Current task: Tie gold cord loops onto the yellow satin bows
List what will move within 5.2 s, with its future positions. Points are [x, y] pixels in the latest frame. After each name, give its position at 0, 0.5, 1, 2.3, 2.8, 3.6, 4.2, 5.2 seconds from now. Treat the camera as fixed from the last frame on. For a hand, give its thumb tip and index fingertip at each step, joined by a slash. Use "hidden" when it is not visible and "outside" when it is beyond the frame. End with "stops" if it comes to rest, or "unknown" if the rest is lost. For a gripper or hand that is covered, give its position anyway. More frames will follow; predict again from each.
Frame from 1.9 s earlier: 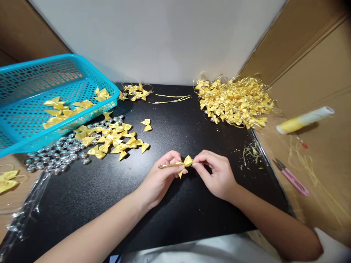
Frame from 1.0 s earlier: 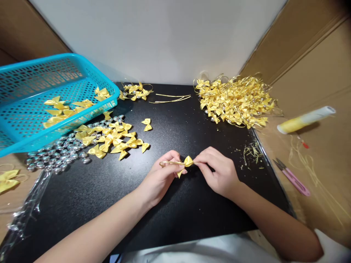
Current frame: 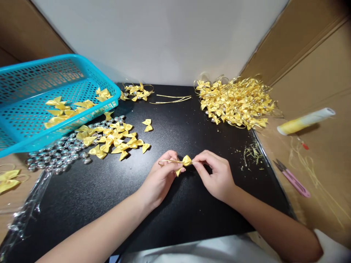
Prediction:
gold cord: [171, 161] [172, 165] [171, 166] [174, 156] [175, 153] [171, 151] [173, 150] [169, 159]
left hand: [185, 164]/[176, 163] [186, 164]/[176, 163] [185, 163]/[176, 163] [184, 162]/[175, 161] [182, 161]/[173, 159] [181, 161]/[176, 158] [182, 161]/[179, 157] [185, 164]/[185, 159]
right hand: [196, 162]/[195, 169] [197, 160]/[194, 167] [194, 161]/[194, 168] [188, 163]/[189, 166] [189, 161]/[191, 165] [195, 162]/[194, 168] stops

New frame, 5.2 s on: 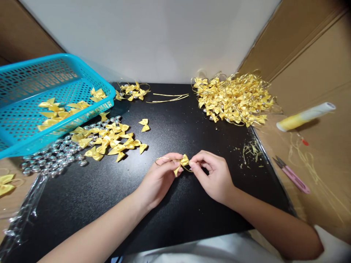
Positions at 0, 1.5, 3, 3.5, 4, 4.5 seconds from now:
left hand: [183, 164]/[183, 159] [182, 165]/[174, 163] [182, 168]/[174, 167] [181, 166]/[175, 162] [181, 166]/[175, 165] [180, 166]/[174, 167]

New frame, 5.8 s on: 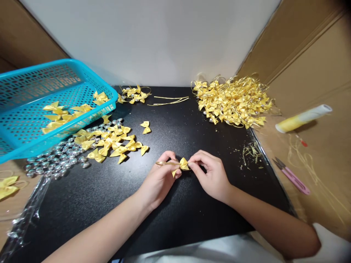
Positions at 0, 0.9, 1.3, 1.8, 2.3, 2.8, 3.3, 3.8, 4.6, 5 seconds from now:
gold cord: [167, 163] [167, 165] [168, 159] [168, 155] [176, 151] [176, 152] [177, 151] [175, 151] [177, 153] [175, 151]
left hand: [182, 168]/[174, 161] [181, 169]/[175, 168] [180, 167]/[176, 157] [182, 165]/[175, 166] [184, 165]/[182, 163] [186, 165]/[183, 164] [185, 165]/[183, 164] [185, 163]/[183, 162] [187, 166]/[184, 165] [186, 165]/[182, 161]

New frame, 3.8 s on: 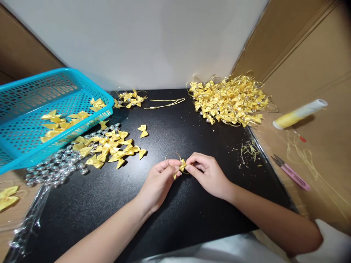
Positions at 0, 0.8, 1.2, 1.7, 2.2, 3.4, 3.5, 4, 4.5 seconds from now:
yellow satin bow: [181, 167] [182, 168] [181, 166] [180, 166] [181, 166] [182, 166] [182, 166] [171, 160] [172, 160]
gold cord: [173, 153] [174, 155] [172, 153] [172, 159] [174, 155] [169, 159] [168, 159] [165, 173] [184, 160]
left hand: [182, 165]/[180, 164] [184, 168]/[182, 167] [183, 167]/[180, 163] [182, 166]/[181, 160] [184, 166]/[183, 163] [182, 170]/[178, 166] [181, 169]/[177, 166] [167, 160]/[164, 160] [170, 158]/[166, 158]
right hand: [186, 166]/[186, 172] [184, 168]/[185, 175] [184, 168]/[186, 174] [185, 167]/[186, 172] [187, 166]/[187, 172] [188, 166]/[188, 172] [188, 167]/[188, 173] [193, 162]/[194, 167] [215, 144]/[219, 149]

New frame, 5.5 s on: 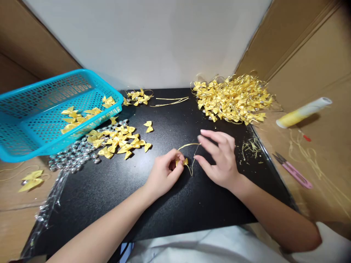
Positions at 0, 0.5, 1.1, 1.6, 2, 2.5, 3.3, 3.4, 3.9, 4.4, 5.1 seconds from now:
yellow satin bow: [183, 161] [179, 151] [172, 138] stops
gold cord: [191, 145] [203, 134] [194, 152] [190, 152] [186, 158] [185, 161] [187, 167] [187, 165] [183, 151] [188, 155] [187, 150]
left hand: [183, 162]/[183, 165] [180, 156]/[181, 151] [170, 148]/[171, 147] [183, 159]/[183, 162] [183, 154]/[180, 160] [184, 157]/[181, 158] [193, 171]/[192, 174] [192, 168]/[192, 169] [174, 151]/[172, 151] [178, 155]/[179, 156] [178, 154]/[179, 161]
right hand: [196, 155]/[192, 140] [206, 138]/[202, 137] [200, 149]/[192, 150] [194, 152]/[191, 152] [190, 156]/[194, 155] [190, 165]/[193, 160] [189, 169]/[192, 167] [191, 166]/[193, 164] [194, 156]/[196, 159] [199, 155]/[211, 164] [201, 157]/[205, 167]

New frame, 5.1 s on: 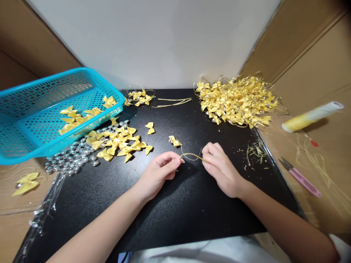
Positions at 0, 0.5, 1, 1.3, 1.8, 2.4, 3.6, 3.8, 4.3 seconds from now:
gold cord: [191, 154] [193, 160] [193, 173] [194, 171] [192, 175] [192, 180] [193, 175] [194, 179] [205, 181]
left hand: [182, 159]/[182, 166] [185, 162]/[185, 165] [191, 168]/[188, 170] [191, 165]/[185, 169] [191, 166]/[186, 169] [194, 170]/[189, 170] [188, 165]/[186, 164] [192, 169]/[190, 168] [195, 175]/[193, 168]
right hand: [205, 163]/[209, 173] [199, 160]/[188, 152] [195, 160]/[188, 159] [192, 164]/[191, 159] [193, 166]/[198, 163] [192, 168]/[198, 165] [193, 166]/[199, 165] [193, 167]/[199, 168] [193, 167]/[201, 167]

